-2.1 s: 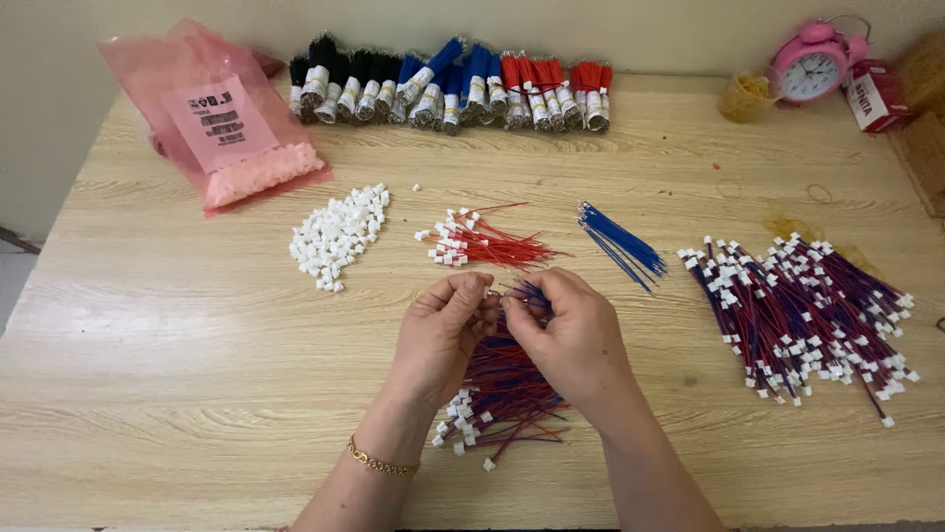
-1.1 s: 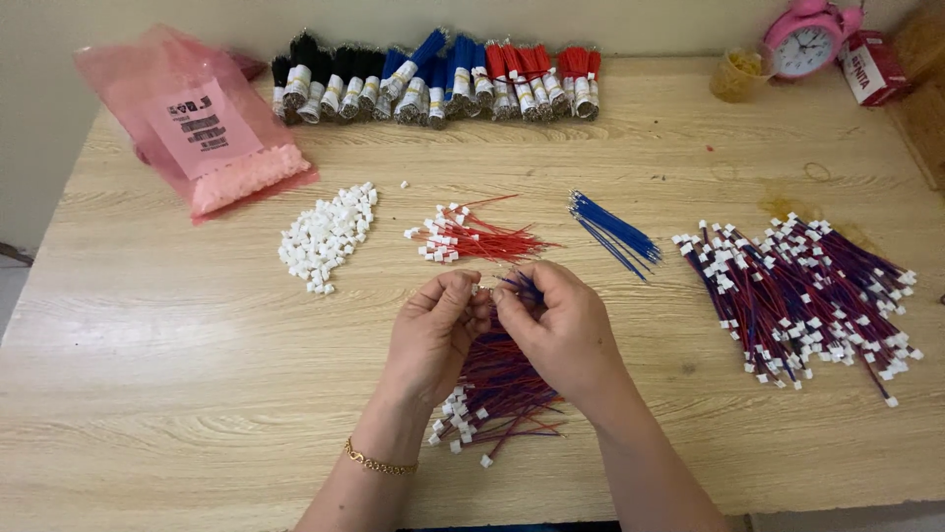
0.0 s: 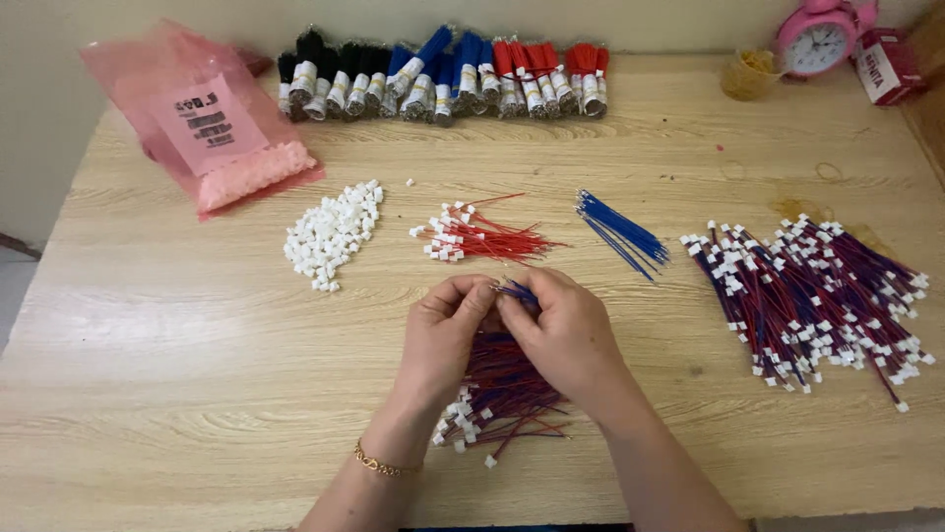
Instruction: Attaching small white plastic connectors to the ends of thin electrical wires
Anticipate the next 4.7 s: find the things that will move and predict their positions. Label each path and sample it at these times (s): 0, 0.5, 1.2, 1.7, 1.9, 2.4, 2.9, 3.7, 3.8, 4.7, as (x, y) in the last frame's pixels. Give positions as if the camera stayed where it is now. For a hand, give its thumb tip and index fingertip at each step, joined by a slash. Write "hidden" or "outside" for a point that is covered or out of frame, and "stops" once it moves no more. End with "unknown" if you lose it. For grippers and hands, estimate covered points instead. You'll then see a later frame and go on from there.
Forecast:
bunch of blue wires: (523, 297) (534, 272) (545, 259) (539, 272) (533, 284) (545, 292) (535, 287) stops
red wire with white connector: hidden hidden (481, 197) (482, 190) (524, 259) (507, 282) (496, 281) (495, 286) (496, 287) (514, 292)
left hand: (489, 285)/(496, 286) (451, 204)/(444, 188) (456, 217)/(455, 215) (453, 220)/(456, 208) (500, 276)/(505, 259) (501, 284)/(506, 275) (486, 285)/(488, 262) (483, 285)/(487, 261) (485, 284)/(488, 262) (464, 234)/(466, 215)
right hand: (500, 295)/(508, 294) (518, 275)/(507, 273) (534, 263)/(526, 268) (519, 264)/(515, 266) (509, 275)/(507, 273) (515, 292)/(514, 282) (511, 285)/(514, 277) (506, 284)/(512, 288) (511, 282)/(518, 286) (518, 285)/(520, 285)

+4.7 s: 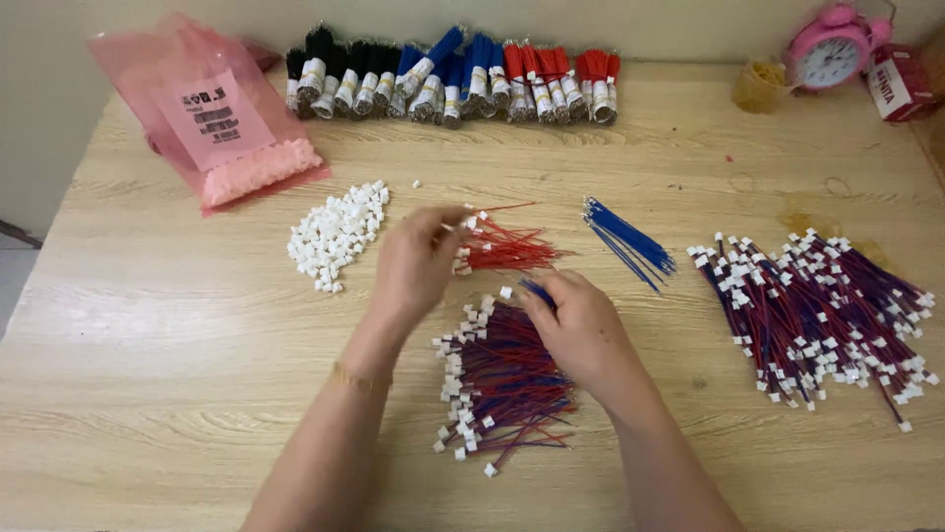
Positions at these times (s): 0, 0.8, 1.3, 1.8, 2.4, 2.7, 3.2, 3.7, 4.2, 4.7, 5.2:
bunch of blue wires: (539, 294) (542, 273) (536, 292) (550, 287) (539, 294) (544, 294) (533, 297) (551, 271) (556, 260) (551, 268) (542, 286)
red wire with white connector: hidden (436, 202) (505, 280) (498, 278) (502, 286) (505, 289) (505, 294) (523, 289) hidden hidden hidden
red wire with white connector: hidden hidden hidden hidden hidden hidden hidden hidden (496, 225) (495, 222) (513, 268)
left hand: (471, 239)/(473, 220) (442, 207)/(438, 199) (505, 283)/(508, 278) (491, 282)/(496, 265) (489, 288)/(494, 264) (495, 290)/(498, 266) (501, 299)/(504, 279) (478, 214)/(480, 202) (493, 217)/(495, 214) (487, 219)/(496, 208) (509, 272)/(515, 264)
right hand: (524, 293)/(526, 293) (540, 275)/(531, 281) (520, 291)/(519, 290) (527, 280)/(525, 277) (520, 292)/(520, 290) (520, 289)/(527, 287) (513, 296)/(522, 297) (533, 276)/(531, 279) (552, 259)/(545, 268) (548, 266)/(538, 270) (531, 281)/(523, 279)

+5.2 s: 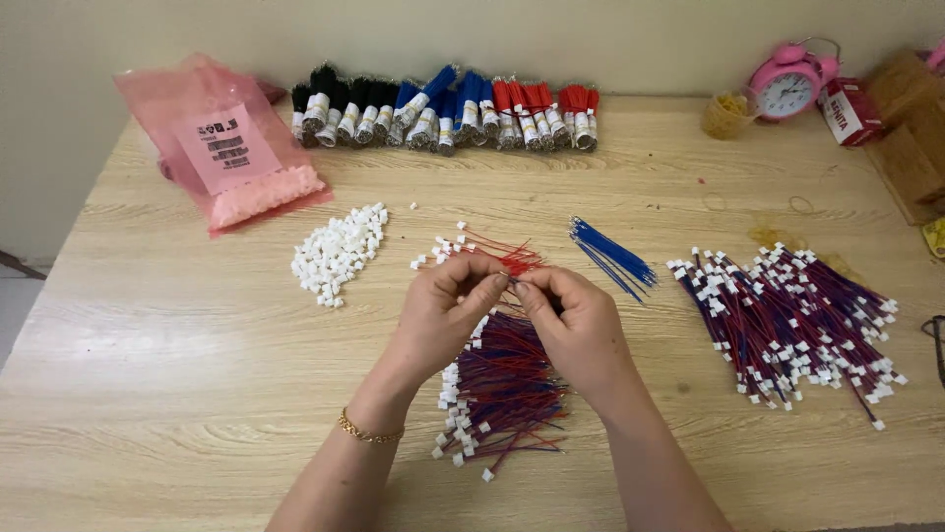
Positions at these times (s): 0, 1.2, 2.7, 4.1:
red wire with white connector: hidden hidden (478, 234) (502, 288)
left hand: (501, 279)/(507, 272) (485, 280)/(497, 273) (460, 221)/(469, 212) (497, 287)/(502, 290)

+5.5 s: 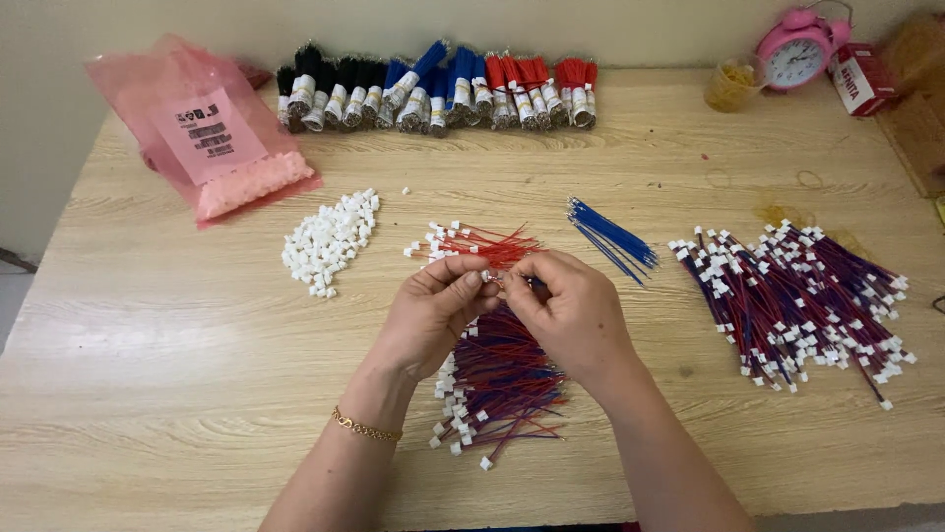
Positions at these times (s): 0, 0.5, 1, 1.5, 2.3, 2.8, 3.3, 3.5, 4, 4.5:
bunch of blue wires: (533, 285) (536, 286) (532, 285) (530, 288) (533, 283) (536, 280) (522, 287) (521, 285) (516, 297) (512, 304)
red wire with white connector: hidden hidden hidden hidden (478, 229) (480, 207) (459, 253) (464, 260) (488, 290) (489, 295)
left hand: (480, 277)/(488, 266) (480, 275)/(488, 264) (476, 272)/(484, 262) (482, 276)/(489, 266) (464, 224)/(459, 219) (458, 211)/(454, 195) (448, 250)/(454, 245) (463, 253)/(469, 245) (477, 293)/(482, 280) (474, 296)/(482, 283)
right hand: (508, 277)/(510, 284) (509, 277)/(510, 286) (503, 276)/(505, 277) (504, 275)/(507, 285) (531, 271)/(516, 261) (519, 271)/(519, 267) (510, 283)/(511, 281) (510, 281)/(509, 281) (508, 293)/(514, 292) (501, 303)/(507, 305)

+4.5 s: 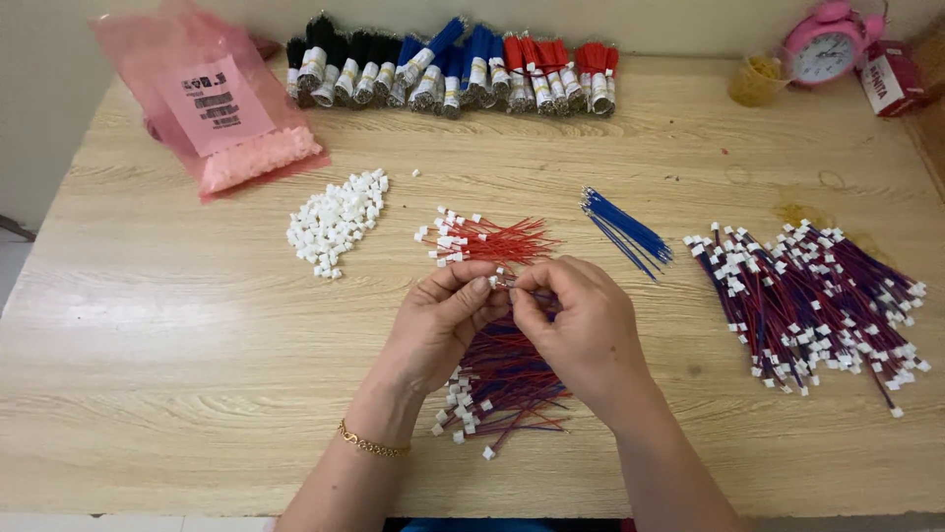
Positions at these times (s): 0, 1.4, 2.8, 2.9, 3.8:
bunch of blue wires: hidden (612, 212) (598, 261) (602, 262) (579, 266)
left hand: (485, 282)/(493, 269) (503, 248)/(502, 217) (506, 215)/(509, 188) (440, 214)/(442, 194) (441, 197)/(439, 204)
right hand: (514, 290)/(521, 292) (607, 223)/(632, 200) (603, 270)/(588, 271) (613, 268)/(591, 270) (568, 275)/(564, 280)

